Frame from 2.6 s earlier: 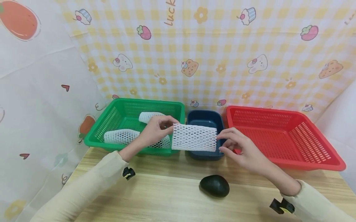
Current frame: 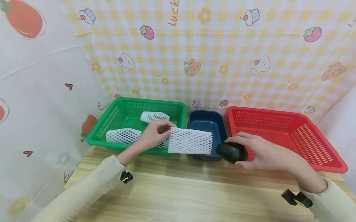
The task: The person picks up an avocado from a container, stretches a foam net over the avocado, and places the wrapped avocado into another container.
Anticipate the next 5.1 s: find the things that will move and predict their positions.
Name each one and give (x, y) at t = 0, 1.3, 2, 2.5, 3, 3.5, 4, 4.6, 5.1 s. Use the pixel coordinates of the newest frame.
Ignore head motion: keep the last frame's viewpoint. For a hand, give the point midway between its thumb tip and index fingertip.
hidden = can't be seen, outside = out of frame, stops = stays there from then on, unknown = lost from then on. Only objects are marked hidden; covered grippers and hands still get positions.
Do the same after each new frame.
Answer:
dark green avocado: (231, 152) (221, 145) (220, 143) (217, 145) (215, 145) (213, 146) (212, 144) (208, 142) (207, 142)
white foam net sleeve: (190, 141) (200, 141) (200, 140) (205, 144) (205, 144) (202, 145) stops
left hand: (172, 132) (182, 132) (195, 134) (208, 145) (207, 144) (203, 146) (205, 145) stops
right hand: (229, 157) (218, 146) (218, 146) (216, 147) (215, 148) (216, 149) (217, 147) stops

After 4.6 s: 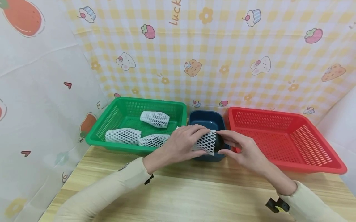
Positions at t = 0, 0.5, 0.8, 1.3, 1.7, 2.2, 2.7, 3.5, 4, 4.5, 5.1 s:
right hand: (217, 145) (217, 145) (216, 145) (215, 144) (214, 145) (215, 146) (214, 145) (212, 145) (213, 140) (205, 144) (206, 143)

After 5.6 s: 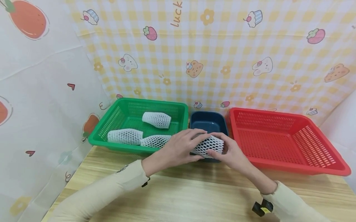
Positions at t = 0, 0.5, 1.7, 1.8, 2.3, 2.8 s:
dark green avocado: (206, 145) (203, 146) (163, 129) (158, 128) (147, 123) hidden
white foam net sleeve: (206, 145) (203, 146) (164, 129) (160, 128) (148, 123) hidden
left hand: (205, 148) (200, 148) (163, 131) (158, 129) (146, 123) unknown
right hand: (207, 144) (207, 147) (241, 157) (241, 159) (245, 164) unknown

